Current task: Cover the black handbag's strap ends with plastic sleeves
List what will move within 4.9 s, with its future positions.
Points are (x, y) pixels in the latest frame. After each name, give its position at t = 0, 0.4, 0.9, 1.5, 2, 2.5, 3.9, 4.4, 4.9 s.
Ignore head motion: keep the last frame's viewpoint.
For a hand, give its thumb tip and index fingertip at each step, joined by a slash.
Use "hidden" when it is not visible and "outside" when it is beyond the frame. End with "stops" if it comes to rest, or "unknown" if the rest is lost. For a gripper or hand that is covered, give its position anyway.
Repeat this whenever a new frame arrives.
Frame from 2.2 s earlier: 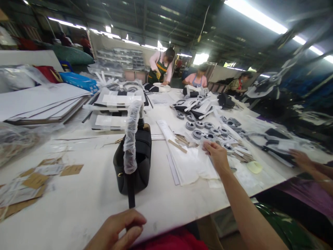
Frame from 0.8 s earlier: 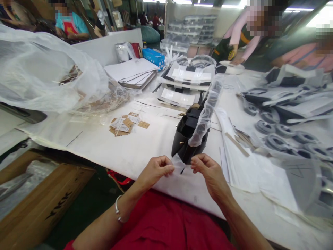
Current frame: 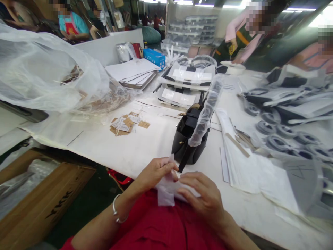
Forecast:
clear plastic sleeve: (166, 189) (165, 190) (161, 180) (156, 177) (155, 184) (154, 184) (175, 180) (174, 178) (181, 166)
left hand: (176, 165)/(178, 170) (180, 179)/(176, 175) (172, 169)/(169, 172) (154, 176)/(153, 178) (158, 179)/(156, 181) (158, 179)/(156, 180) (179, 155)/(179, 162) (181, 151)/(181, 155) (180, 151)/(178, 156)
right hand: (180, 187)/(179, 182) (182, 168)/(183, 173) (188, 165)/(188, 168) (179, 171)/(179, 171) (176, 168)/(177, 170) (177, 169)/(176, 169) (195, 165)/(192, 161) (179, 179)/(179, 185) (187, 160)/(186, 166)

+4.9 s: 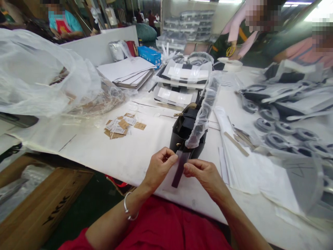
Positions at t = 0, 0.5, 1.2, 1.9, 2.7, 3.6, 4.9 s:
clear plastic sleeve: (178, 170) (177, 167) (176, 166) (176, 164) (174, 167) (178, 156) (175, 157)
left hand: (177, 155)/(175, 160) (179, 150)/(176, 153) (179, 146)/(178, 151) (177, 147)/(175, 152) (178, 153)/(181, 150) (179, 170)/(187, 158) (180, 149)/(178, 156)
right hand: (184, 164)/(183, 169) (185, 153)/(183, 158) (180, 156)/(181, 160) (182, 147)/(185, 157) (180, 142)/(185, 153) (181, 140)/(185, 151) (196, 147)/(192, 152)

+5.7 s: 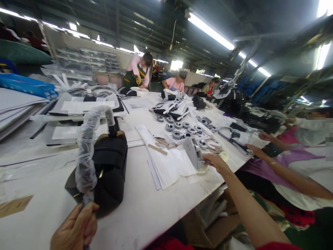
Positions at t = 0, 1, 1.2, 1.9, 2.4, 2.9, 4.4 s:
black handbag: (100, 170) (107, 172) (105, 173) (100, 175) (102, 174) stops
clear plastic sleeve: (87, 208) (96, 210) (94, 212) (85, 242) (91, 249) (89, 244) (91, 235)
left hand: (98, 205)/(94, 207) (92, 204)/(99, 211) (91, 206)/(98, 214) (82, 212)/(93, 221) (84, 215)/(98, 225) (90, 217)/(99, 223) (91, 216)/(103, 221)

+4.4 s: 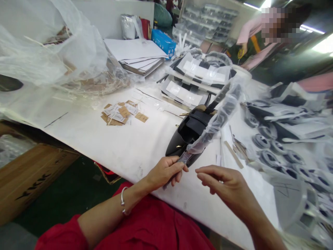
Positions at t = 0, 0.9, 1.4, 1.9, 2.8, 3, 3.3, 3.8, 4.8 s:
black handbag: (191, 137) (191, 138) (191, 138) (191, 138) (188, 144) (187, 145) (190, 146) (195, 149) (193, 149)
clear plastic sleeve: (176, 171) (177, 175) (176, 165) (176, 165) (218, 168) (217, 169) (219, 174) hidden hidden
left hand: (184, 163)/(186, 171) (179, 189)/(178, 200) (166, 217)/(170, 224) (166, 159)/(169, 157) (195, 155)/(194, 158) (202, 159)/(203, 160) (204, 168)/(212, 160) (189, 139)/(197, 124) (185, 130)/(190, 124)
right hand: (198, 173)/(196, 173) (185, 157)/(182, 161) (184, 169)/(180, 169) (183, 175)/(178, 173) (219, 179)/(218, 168) (212, 176)/(219, 167) (207, 175)/(219, 167) (204, 173)/(219, 166) (193, 170)/(197, 160)

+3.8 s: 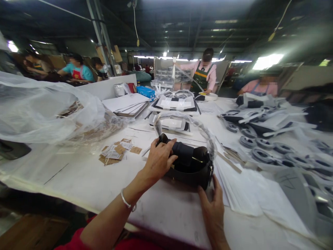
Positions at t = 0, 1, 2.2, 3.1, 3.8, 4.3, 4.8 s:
black handbag: (185, 163) (181, 162) (174, 185) (175, 184) (168, 180) stops
left hand: (175, 154)/(175, 140) (170, 148)/(172, 142) (170, 167)/(174, 158) (174, 161)/(176, 153) (178, 148)/(174, 146) (179, 151)/(176, 144) (179, 156)/(180, 143)
right hand: (201, 186)/(214, 175) (185, 182)/(183, 169) (180, 171)/(180, 170) (171, 187)/(172, 175) (171, 182)/(172, 173) (174, 177)/(175, 174) (171, 201)/(175, 189)

